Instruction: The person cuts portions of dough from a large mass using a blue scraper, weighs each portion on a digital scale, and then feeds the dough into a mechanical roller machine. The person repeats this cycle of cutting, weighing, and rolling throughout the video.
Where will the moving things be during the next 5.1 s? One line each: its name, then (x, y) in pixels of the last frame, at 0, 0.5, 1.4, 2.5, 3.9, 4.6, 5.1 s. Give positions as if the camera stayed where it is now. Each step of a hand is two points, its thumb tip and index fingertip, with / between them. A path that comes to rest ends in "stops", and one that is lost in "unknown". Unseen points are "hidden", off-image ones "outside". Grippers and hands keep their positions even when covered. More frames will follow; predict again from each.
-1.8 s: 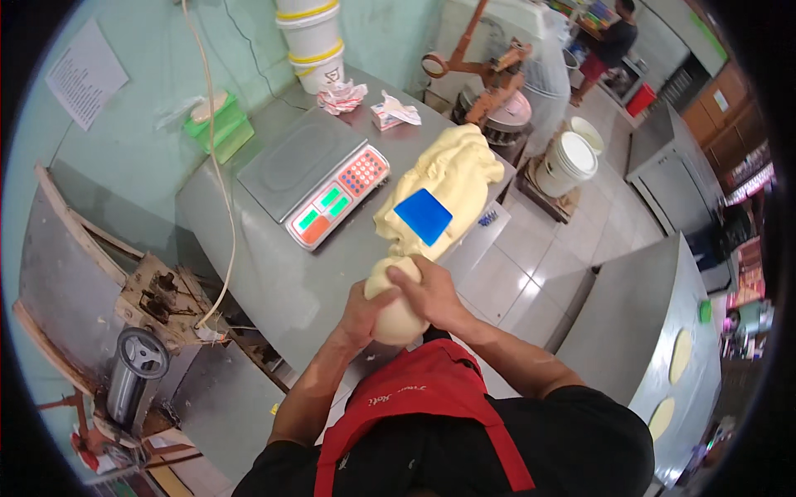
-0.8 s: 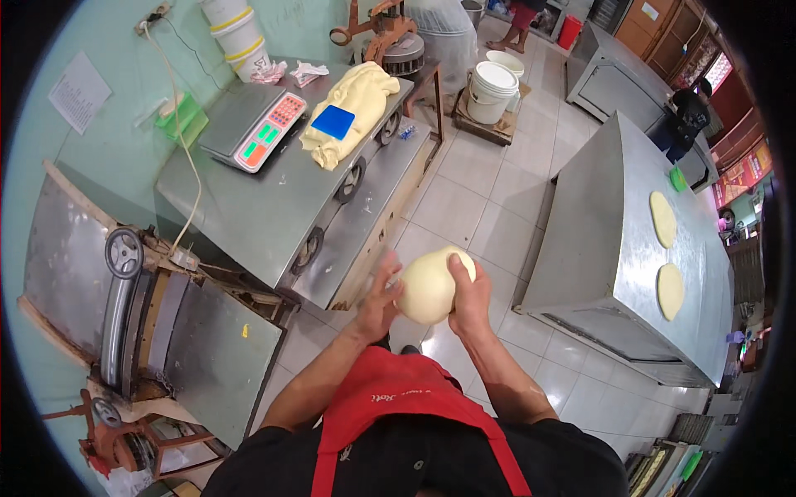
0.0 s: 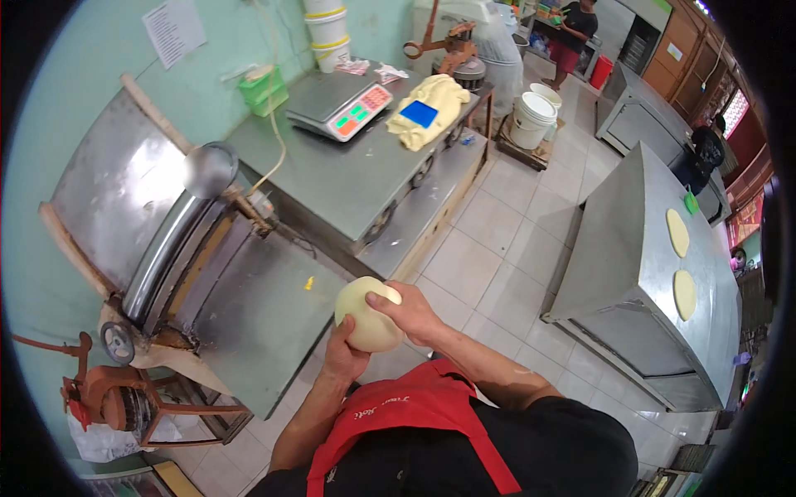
pale yellow dough portion: (369, 314) (278, 335) (176, 244) (234, 340) (659, 263) (659, 263) hidden
left hand: (343, 315)/(361, 297) (217, 330)/(242, 322) (186, 292)/(192, 275) (253, 343)/(269, 324) (447, 272)/(446, 268) (378, 177)/(381, 175) (388, 138)/(380, 135)
right hand: (367, 295)/(371, 293) (239, 307)/(235, 316) (228, 301)/(223, 299) (251, 358)/(250, 354) (501, 322)/(499, 315) (449, 168)/(452, 167) (412, 125)/(416, 121)

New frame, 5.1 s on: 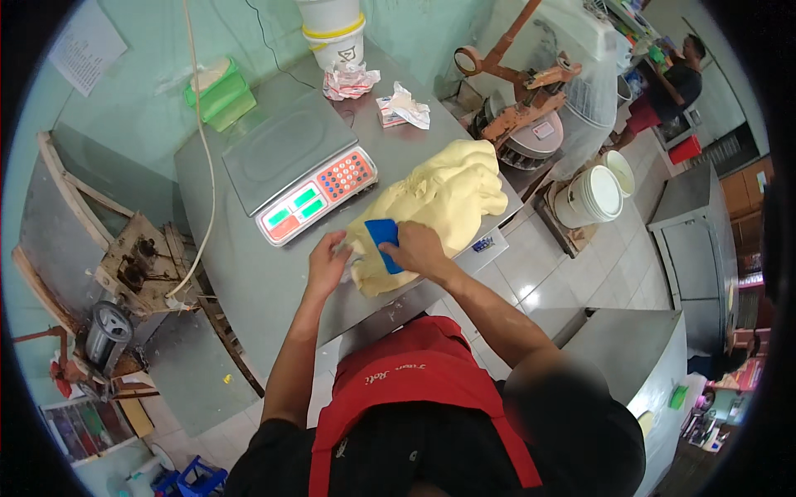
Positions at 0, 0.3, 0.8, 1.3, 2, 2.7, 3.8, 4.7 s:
blue plastic dough scraper: (384, 242) (398, 188) (322, 260) (401, 267) (364, 227) (452, 256) (292, 179) (429, 220)
pale yellow dough portion: hidden hidden (363, 301) (359, 301) (269, 168) (273, 156) stops
left hand: (349, 248)/(344, 233) (401, 230)/(389, 216) (354, 305)/(330, 299) (397, 310)/(386, 290) (276, 180)/(242, 149) (411, 276)/(414, 264) (265, 189)/(255, 184) (404, 282)/(405, 263)
right hand: (389, 245)/(402, 231) (403, 197)/(409, 188) (328, 268)/(332, 255) (406, 278)/(416, 270) (363, 218)/(363, 220) (449, 251)/(454, 253) (297, 187)/(307, 175) (439, 211)/(458, 178)

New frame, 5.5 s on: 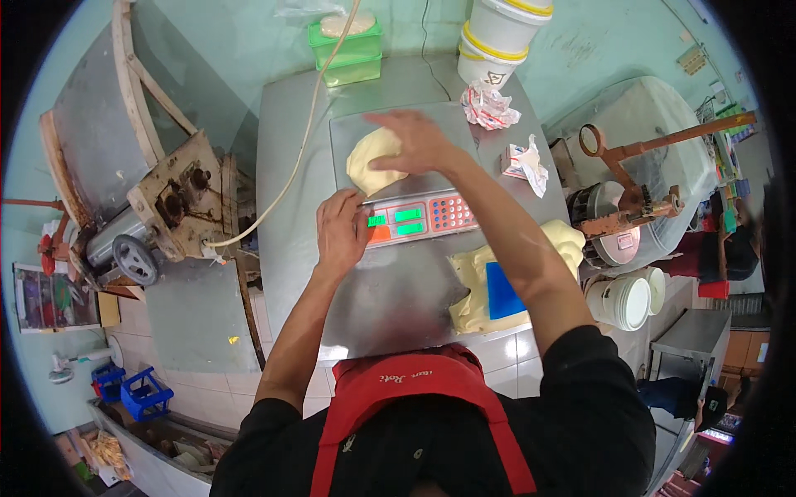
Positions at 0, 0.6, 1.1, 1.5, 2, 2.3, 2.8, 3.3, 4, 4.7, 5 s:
pale yellow dough portion: (376, 162) (390, 176) (424, 344) (385, 413) (368, 458) (363, 479) (223, 428) (151, 373) (96, 219) (152, 287) (157, 330)
left hand: (363, 212)/(359, 198) (354, 201)/(352, 179) (404, 301)/(441, 315) (394, 401)/(411, 402) (376, 448)/(387, 441) (340, 455)/(363, 445) (199, 413)/(221, 400) (145, 346)/(160, 338) (148, 250)/(155, 240) (152, 282)/(162, 271) (177, 323)/(191, 319)
right hand: (375, 166)/(377, 125) (424, 143)/(408, 151) (459, 322)/(427, 312) (429, 406)/(421, 388) (392, 462)/(421, 446) (376, 487)/(388, 475) (222, 425)/(257, 409) (144, 362)/(163, 350) (106, 255)/(100, 236) (198, 251)/(191, 249) (159, 318)/(170, 311)

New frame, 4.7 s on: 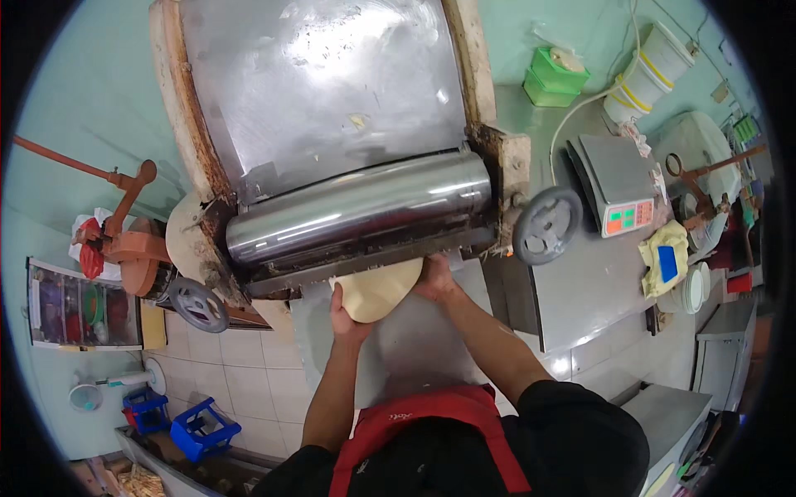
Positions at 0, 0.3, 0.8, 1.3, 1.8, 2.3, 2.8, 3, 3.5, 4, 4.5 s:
blue plastic dough scraper: (667, 262) (667, 262) (667, 262) (667, 262) (667, 262) (667, 262) (661, 256) (659, 254) (684, 273) (634, 305) (647, 271)
pale yellow dough portion: (377, 287) (427, 343) (478, 422) (589, 464) outside outside hidden hidden hidden hidden hidden
left hand: (338, 284)/(357, 269) (375, 339)/(385, 332) (497, 448)/(514, 427) (538, 397)/(540, 382) (600, 398)/(600, 388) (627, 356)/(626, 349) (626, 304)/(622, 295) (646, 320)/(653, 306) (662, 289)/(666, 281) (622, 271)/(618, 255) (637, 310)/(632, 291)
right hand: (428, 243)/(404, 242) (410, 329)/(399, 320) (482, 426)/(485, 405) outside/(620, 485) (623, 496)/(623, 496) (611, 392)/(613, 385) (655, 260)/(666, 257) (653, 265)/(659, 261) (678, 284)/(683, 276) (629, 304)/(632, 293) (645, 280)/(648, 270)

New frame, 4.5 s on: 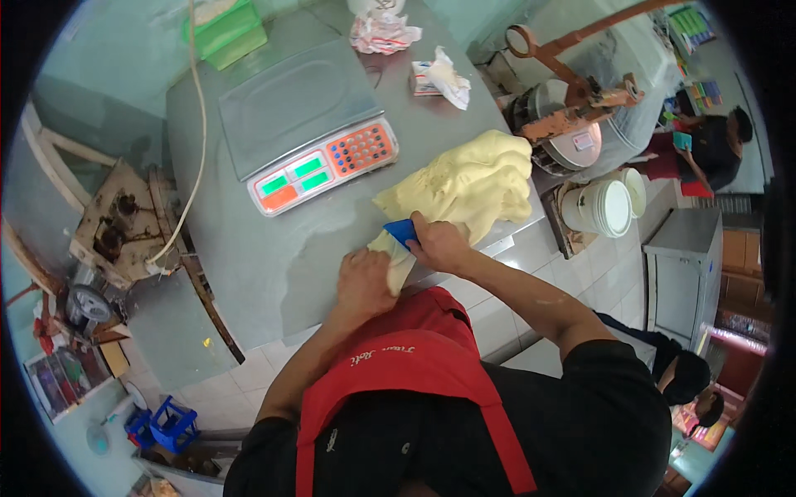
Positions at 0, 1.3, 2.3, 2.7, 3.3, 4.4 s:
blue plastic dough scraper: (402, 232) (450, 220) (388, 212) (402, 239) (453, 221) (428, 215)
pale yellow dough portion: (387, 262) (282, 108) stops
left hand: (394, 292)/(387, 262) (415, 266)/(410, 230) (379, 237)/(373, 226) (263, 98)/(245, 73) (409, 212)/(409, 190) (283, 213)/(277, 204)
right hand: (412, 243)/(418, 225) (450, 216)/(458, 203) (392, 217)/(405, 204) (406, 239)/(420, 225) (450, 217)/(464, 203) (395, 185)/(399, 181)

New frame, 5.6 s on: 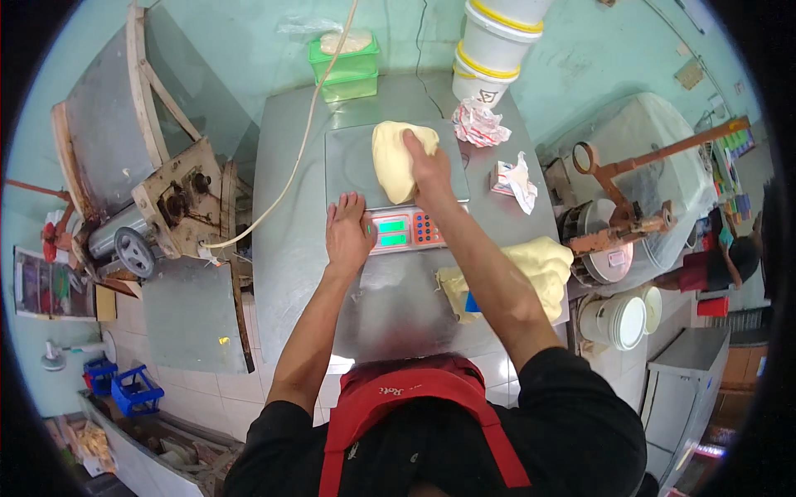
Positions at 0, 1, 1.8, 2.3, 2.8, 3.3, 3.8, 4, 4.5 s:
pale yellow dough portion: (399, 159) (440, 421) (368, 485) (263, 415) (186, 361) (93, 215) (141, 196) (141, 196) (143, 285)
left hand: (366, 215)/(360, 195) (418, 406)/(436, 397) outside/(382, 486) (209, 416)/(221, 388) (146, 359)/(162, 354) (140, 292)/(149, 284) (146, 244)/(154, 234) (143, 246)/(151, 234) (145, 282)/(159, 274)
right hand: (404, 135)/(409, 141) (467, 448)/(451, 425) outside (231, 441)/(266, 430) (153, 374)/(168, 363) (49, 276)/(52, 246) (128, 287)/(129, 274) (188, 265)/(195, 255) (186, 261)/(182, 261)

